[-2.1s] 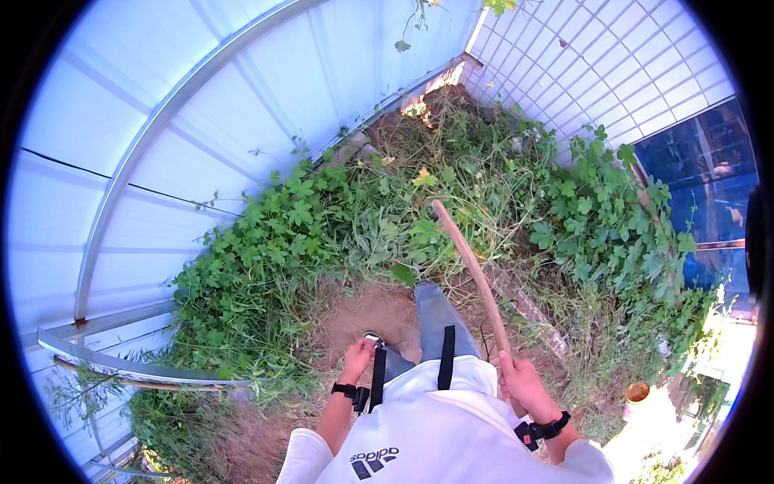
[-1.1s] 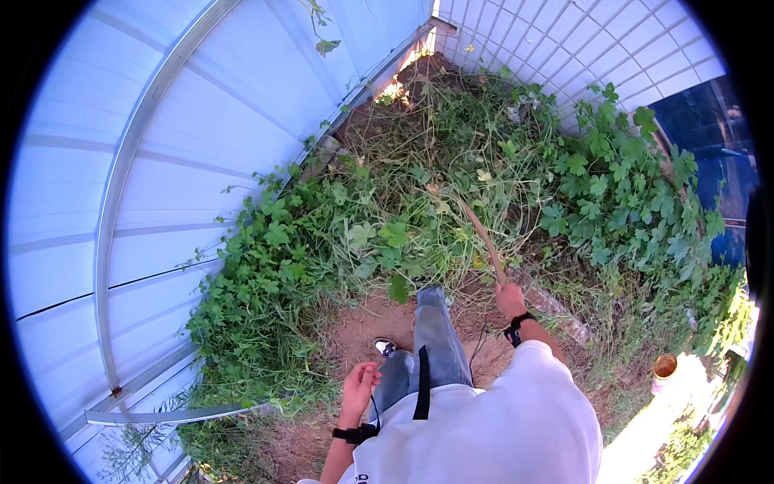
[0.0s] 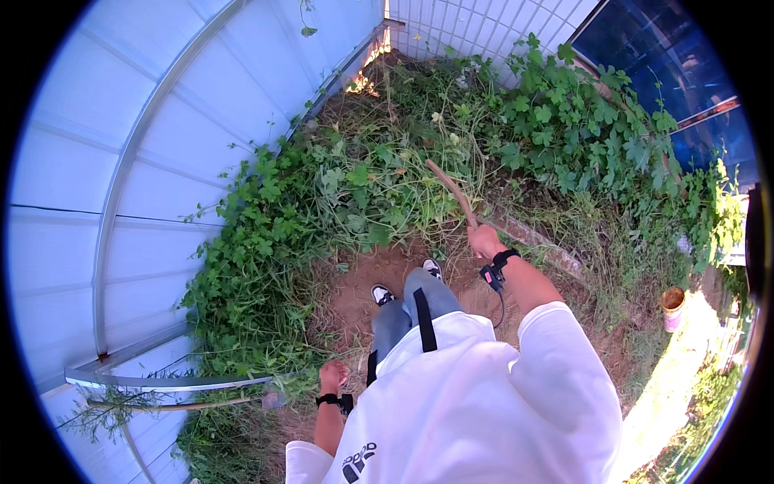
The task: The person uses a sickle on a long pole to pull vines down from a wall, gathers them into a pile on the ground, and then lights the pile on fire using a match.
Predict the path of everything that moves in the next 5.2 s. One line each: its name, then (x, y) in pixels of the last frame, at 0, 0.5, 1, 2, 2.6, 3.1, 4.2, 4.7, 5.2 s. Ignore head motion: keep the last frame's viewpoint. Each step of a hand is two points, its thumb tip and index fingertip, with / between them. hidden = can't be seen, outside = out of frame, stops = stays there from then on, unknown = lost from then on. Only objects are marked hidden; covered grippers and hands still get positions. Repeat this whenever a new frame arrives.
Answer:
long wooden-handled sickle: (457, 194) (471, 207) (449, 58) (452, 109) (490, 178) (408, 58) (494, 179) (514, 187) (576, 159)
tangled bunch of cut green vines: (389, 181) (406, 177) (392, 148) (416, 130) (405, 144) (396, 141) (411, 160) (421, 168) (411, 165)
left hand: (336, 362)/(341, 361) (369, 321)/(372, 323) (364, 286)/(366, 287) (412, 198)/(415, 201) (397, 257)/(398, 259) (368, 344)/(373, 347) (507, 232)/(509, 248) (517, 253)/(517, 261) (530, 191)/(528, 190)
right hand: (469, 228)/(475, 245) (494, 254)/(501, 268) (458, 130)/(464, 143) (481, 147)/(489, 157) (516, 241)/(523, 253) (439, 106)/(446, 112) (505, 246)/(508, 254) (503, 260)/(494, 267) (521, 193)/(516, 195)

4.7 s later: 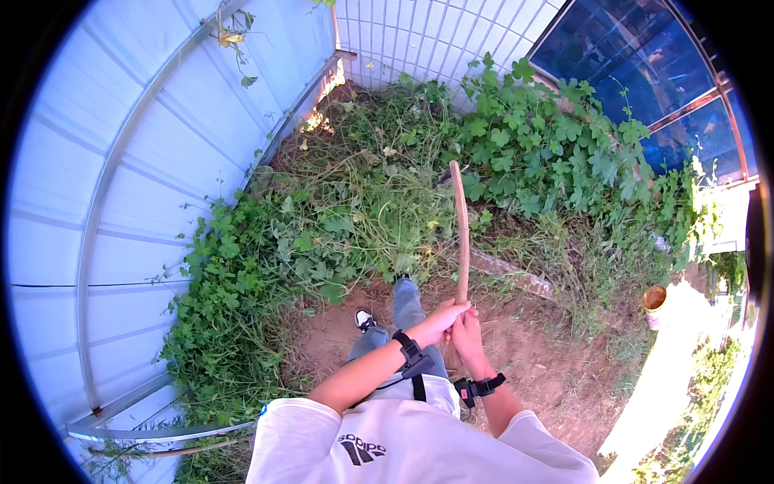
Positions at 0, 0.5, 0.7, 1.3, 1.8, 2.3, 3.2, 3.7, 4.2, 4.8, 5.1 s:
long wooden-handled sickle: (464, 236) (531, 199) (533, 182) (406, 204) (418, 251) (388, 280) (518, 206) (511, 217) (381, 173) (427, 197) (418, 259)
tangled bunch of cut green vines: (373, 215) (364, 211) (364, 211) (365, 201) (354, 226) (348, 233) (369, 204) (369, 204) (342, 198) (368, 201) (359, 222)
left hand: (470, 306)/(471, 312) (479, 243)/(478, 240) (402, 245)/(402, 241) (378, 265)/(383, 277) (421, 286)/(422, 302) (380, 310)/(378, 322) (463, 239)/(451, 237) (346, 296)/(346, 299) (349, 392)/(356, 397) (417, 232)/(427, 251) (396, 310)/(401, 329)
right hand: (456, 313)/(448, 320) (470, 245)/(465, 247) (482, 197)/(473, 206) (394, 230)/(395, 239) (411, 302)/(411, 313) (393, 333)/(393, 343) (507, 209)/(506, 214) (480, 209)/(477, 212) (365, 183)/(365, 185) (414, 239)/(414, 248) (389, 312)/(395, 317)

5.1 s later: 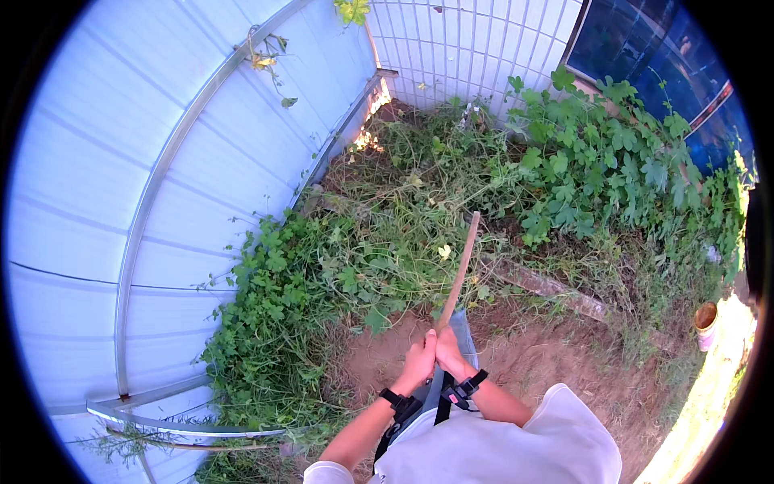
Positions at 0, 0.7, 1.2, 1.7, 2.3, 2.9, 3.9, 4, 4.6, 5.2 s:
long wooden-handled sickle: (460, 278) (498, 261) (465, 86) (487, 208) (505, 264) (560, 324) (573, 394) (568, 385) (617, 423) (580, 398)
tangled bunch of cut green vines: (405, 240) (415, 237) (415, 237) (411, 242) (410, 243) (418, 263) (425, 293) (424, 292) (434, 285) (426, 258)
left hand: (432, 331)/(437, 351) (477, 334)/(468, 316) (414, 331)/(417, 333) (423, 326)/(427, 330) (457, 353)/(460, 354) (462, 387)/(463, 384) (577, 438)/(571, 440) (576, 422)/(571, 425) (603, 480)/(599, 474) (581, 440)/(574, 443)
right hand: (428, 332)/(434, 338) (483, 283)/(482, 292) (473, 137)/(480, 142) (520, 243)/(527, 238) (526, 322)/(536, 324) (554, 399)/(559, 404) (550, 479)/outside (552, 464)/(548, 476) outside (572, 480)/outside

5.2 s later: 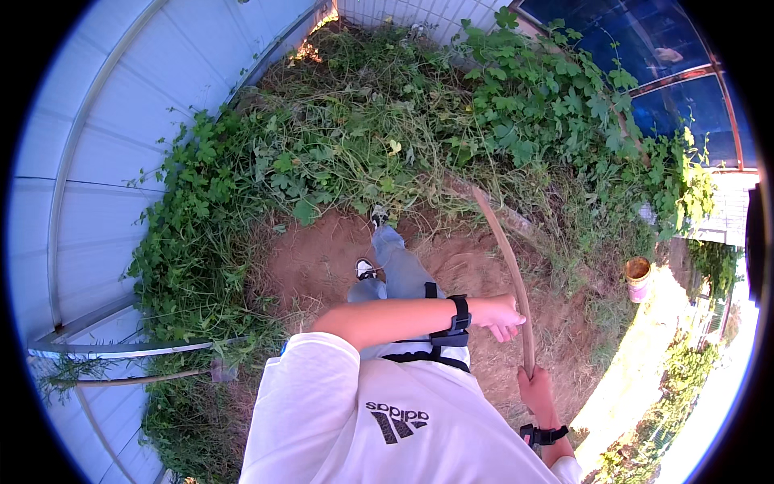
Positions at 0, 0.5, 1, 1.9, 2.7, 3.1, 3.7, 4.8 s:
long wooden-handled sickle: (515, 276) (525, 305) (455, 241) (465, 148) (292, 115) (307, 53) (565, 177) (426, 106)
tangled bunch of cut green vines: (357, 151) (357, 151) (357, 151) (357, 151) (357, 151) (357, 151) (357, 151) (372, 100)
left hand: (524, 317)/(516, 325) (409, 296)/(405, 307) (443, 260)/(452, 266) (347, 294)/(350, 294) (323, 233)/(322, 234) (347, 231)/(344, 228) (346, 332)/(350, 331) (388, 149)/(398, 165)
right hand: (521, 375)/(524, 384) (532, 390)/(536, 393) (471, 329)/(481, 339) (485, 230)/(492, 243) (347, 155)/(363, 158) (384, 114)/(396, 117) (543, 169)/(537, 175) (420, 135)/(422, 143)

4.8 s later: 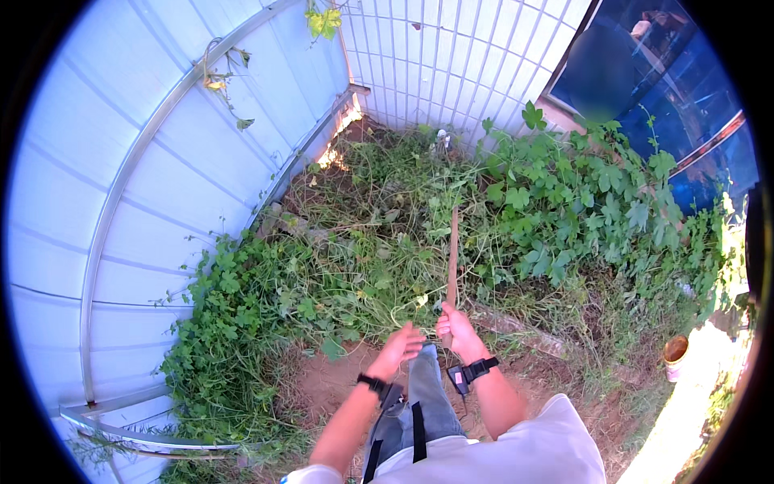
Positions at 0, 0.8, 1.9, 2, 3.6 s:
long wooden-handled sickle: (452, 269) (302, 426) (460, 240) (460, 245) (483, 302)
tangled bunch of cut green vines: (389, 272) (364, 336) (385, 252) (386, 252) (380, 285)
left hand: (407, 327)/(419, 336) (346, 452)/(356, 460) (334, 438)/(338, 438) (334, 437)/(338, 437) (449, 339)/(460, 352)
right hand: (443, 305)/(445, 314) (350, 480)/outside (441, 257)/(436, 266) (435, 263)/(431, 271) (461, 341)/(455, 350)

